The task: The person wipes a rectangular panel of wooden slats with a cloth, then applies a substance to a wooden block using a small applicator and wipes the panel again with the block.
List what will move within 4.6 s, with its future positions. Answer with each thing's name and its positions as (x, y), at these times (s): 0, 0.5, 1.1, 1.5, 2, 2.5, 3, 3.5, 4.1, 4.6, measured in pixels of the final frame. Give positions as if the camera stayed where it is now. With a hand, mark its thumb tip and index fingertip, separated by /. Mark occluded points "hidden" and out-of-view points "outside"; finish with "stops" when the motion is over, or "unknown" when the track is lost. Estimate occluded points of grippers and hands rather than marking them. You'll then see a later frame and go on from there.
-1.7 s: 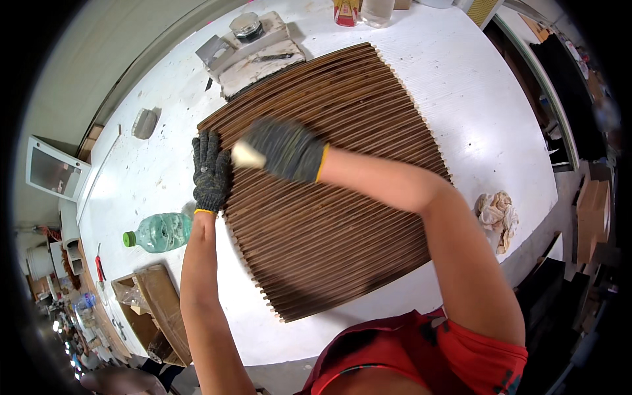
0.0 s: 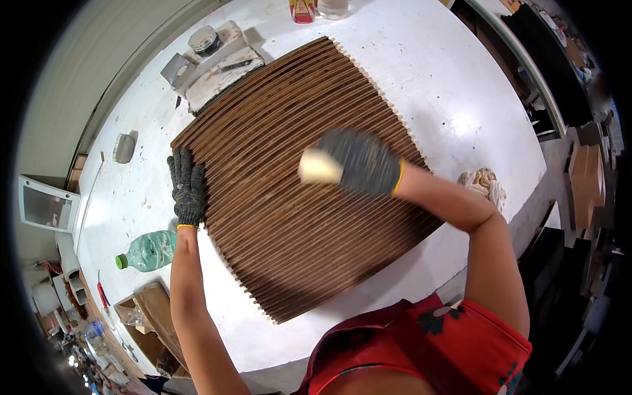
yellow sponge block: (319, 167) (347, 171) (326, 149) (286, 247) (257, 198) (310, 46) (291, 46) (280, 181) (407, 96) (422, 129)
left hand: (199, 167)/(186, 150) (199, 166)/(187, 148) (199, 166)/(187, 148) (201, 166)/(188, 149) (203, 166)/(192, 148) (202, 164)/(188, 147) (194, 169)/(185, 155) (182, 174)/(174, 164) (177, 181)/(164, 172) (313, 318)/(264, 290)
right hand: (330, 166)/(325, 143) (355, 179)/(349, 150) (338, 156)/(330, 139) (298, 234)/(282, 223) (274, 198)/(257, 179) (304, 59)/(307, 46) (291, 56)/(296, 41) (289, 172)/(274, 152) (403, 105)/(407, 84) (422, 136)/(423, 108)

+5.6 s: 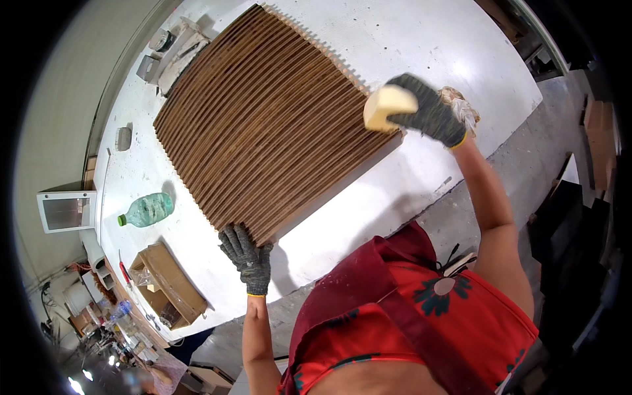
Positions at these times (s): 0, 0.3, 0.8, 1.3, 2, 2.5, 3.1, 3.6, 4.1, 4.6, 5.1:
yellow sponge block: (388, 108) (402, 109) (346, 141) (224, 250) (251, 226) (199, 271) stops
stained white cloth: (460, 112) (460, 112) (460, 112) (460, 112) (460, 112) (460, 112) (429, 110) (268, 235) (414, 118) (290, 144) (286, 142)
left hand: (269, 243)/(236, 225) (271, 240)/(238, 223) (275, 236)/(231, 247) (277, 233)/(240, 243) (268, 270)/(226, 260) (202, 279)/(199, 274) (252, 256)/(213, 254) (264, 235)/(227, 229) (271, 238)/(225, 233) stops
right hand: (388, 115)/(387, 83) (402, 120)/(402, 90) (351, 149)/(348, 122) (227, 250)/(215, 241) (255, 224)/(254, 213) (397, 118)/(404, 95) (436, 107)/(443, 86) (258, 237)/(244, 214) (408, 94)/(409, 86) (281, 150)/(273, 118) (286, 137)/(275, 131)

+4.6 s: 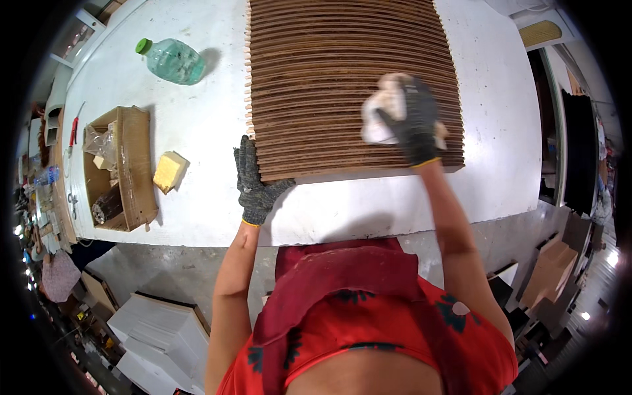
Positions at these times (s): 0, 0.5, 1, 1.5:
stained white cloth: (393, 112) (389, 107) (421, 78) (266, 80)
left hand: (295, 177)/(252, 141) (294, 180)/(251, 143) (215, 97)/(235, 74) (215, 95)/(229, 76)
right hand: (375, 109)/(390, 81) (386, 103)/(380, 91) (430, 79)/(441, 59) (245, 84)/(240, 71)

